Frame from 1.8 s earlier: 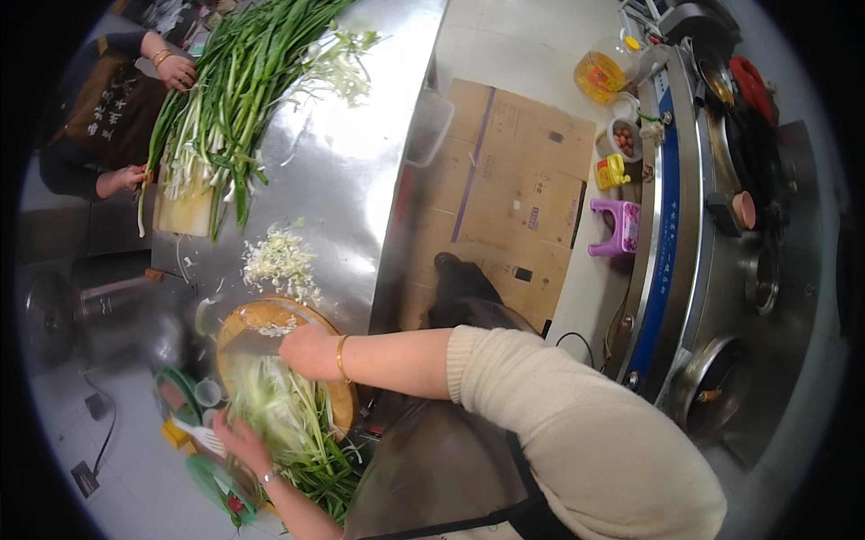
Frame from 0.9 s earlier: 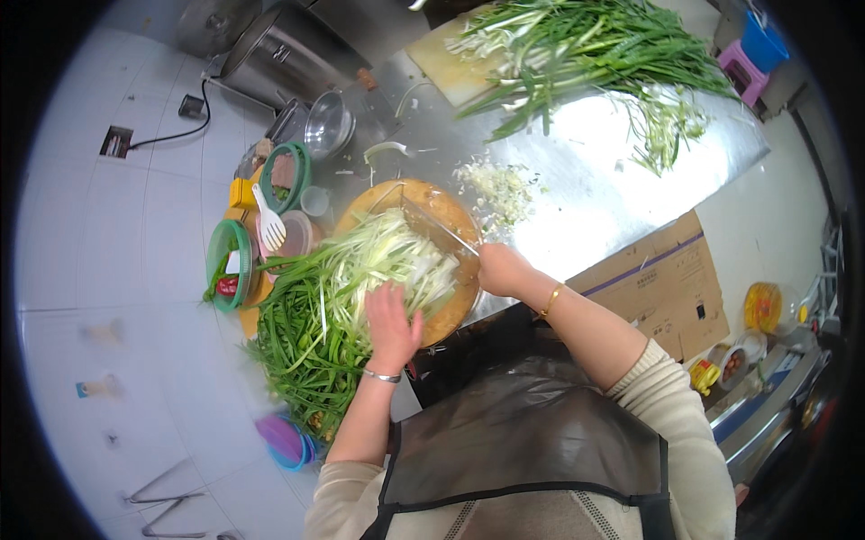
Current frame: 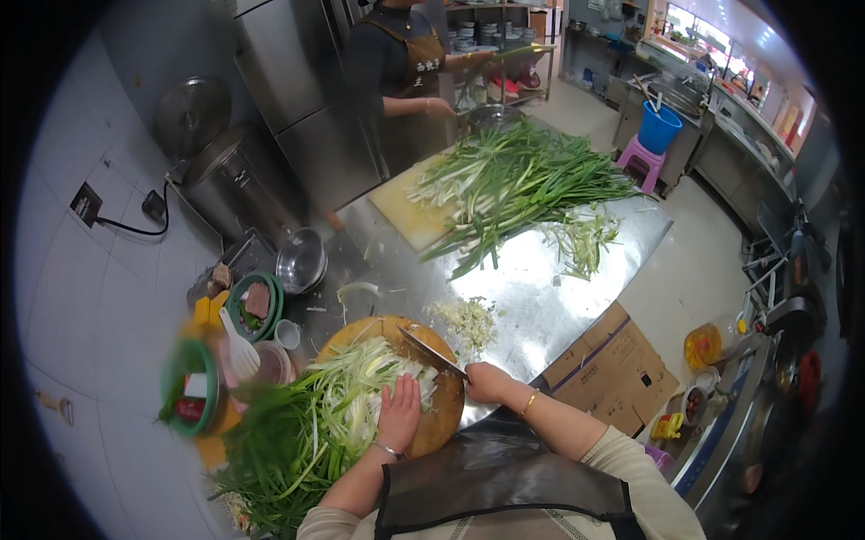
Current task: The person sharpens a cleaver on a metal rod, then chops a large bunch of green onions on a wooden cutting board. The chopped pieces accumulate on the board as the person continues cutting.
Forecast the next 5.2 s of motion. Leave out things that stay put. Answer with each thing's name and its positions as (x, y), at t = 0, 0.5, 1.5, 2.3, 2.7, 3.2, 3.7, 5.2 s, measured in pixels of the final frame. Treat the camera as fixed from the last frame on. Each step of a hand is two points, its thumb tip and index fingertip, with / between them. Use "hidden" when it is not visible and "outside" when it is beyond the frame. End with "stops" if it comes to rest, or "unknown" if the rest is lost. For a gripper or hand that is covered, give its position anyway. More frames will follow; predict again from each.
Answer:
wide steel cleaver with wooden handle: (435, 354) (444, 349) (437, 365) (439, 367) (441, 370) (435, 373) (434, 371) (426, 367)
bunch of split green onions: (328, 416) (334, 412) (354, 419) (338, 401) stops
left hand: (412, 404)/(413, 382) (425, 415)/(418, 384) (374, 386)/(361, 347) (423, 393)/(426, 378) stops
right hand: (471, 384)/(471, 384) (470, 383)/(475, 382) (473, 403)/(475, 399) (483, 396)/(481, 391) (485, 398)/(484, 393) (482, 401)/(479, 396) (480, 400)/(480, 395) (471, 398)/(471, 394)

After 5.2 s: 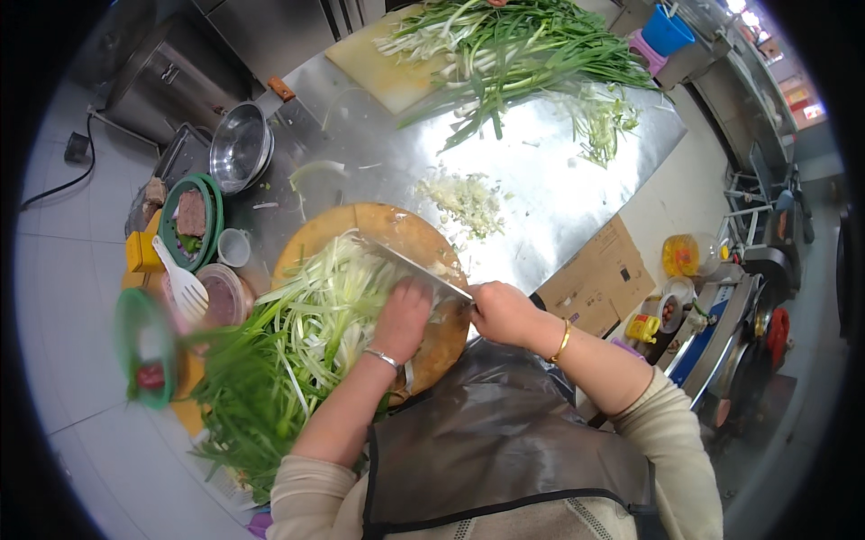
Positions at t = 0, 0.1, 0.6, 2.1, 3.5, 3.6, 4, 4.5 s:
wide steel cleaver with wooden handle: (422, 274) (436, 282) (417, 273) (444, 254) (451, 268) (456, 269) (505, 218) (504, 216)
bunch of split green onions: (308, 337) (307, 337) (309, 336) (313, 334) (309, 344) (312, 344) (330, 348) (333, 346)
left hand: (422, 308)/(429, 289) (420, 309)/(427, 289) (419, 310)/(427, 290) (415, 313)/(426, 293) (423, 322)/(425, 287) (405, 307)/(402, 266) (319, 280)/(293, 257) (309, 303)/(290, 282)
right hand: (485, 315)/(483, 308) (484, 317)/(482, 310) (474, 317)/(475, 310) (495, 303)/(497, 300) (498, 316)/(501, 315) (495, 320)/(500, 319) (532, 265)/(529, 247) (434, 357)/(449, 338)

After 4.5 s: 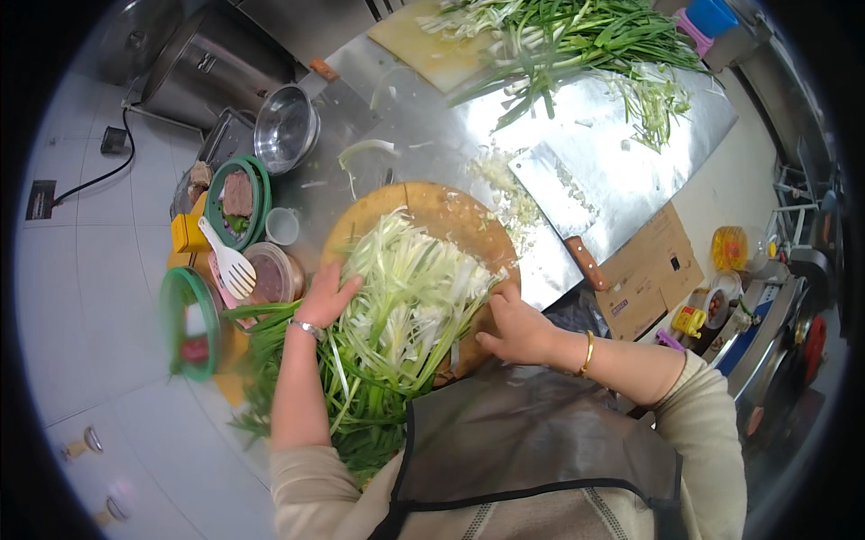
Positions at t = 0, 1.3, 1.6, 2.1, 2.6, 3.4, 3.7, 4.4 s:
bunch of split green onions: (381, 324) (392, 298) (389, 303) (381, 311) (379, 316) stops
left hand: (358, 281)/(340, 260) (410, 182)/(379, 175) (429, 240)/(405, 206) (449, 291)/(403, 231) (448, 293)/(404, 232) (451, 291)/(404, 224) (456, 294)/(405, 224) (460, 281)/(409, 222)
right hand: (482, 340)/(498, 321) (495, 273)/(492, 294) (458, 256)/(449, 270) (445, 255)/(423, 257) (480, 275)/(492, 289) (482, 272)/(485, 280) (468, 271)/(475, 271) (576, 241)/(582, 213)

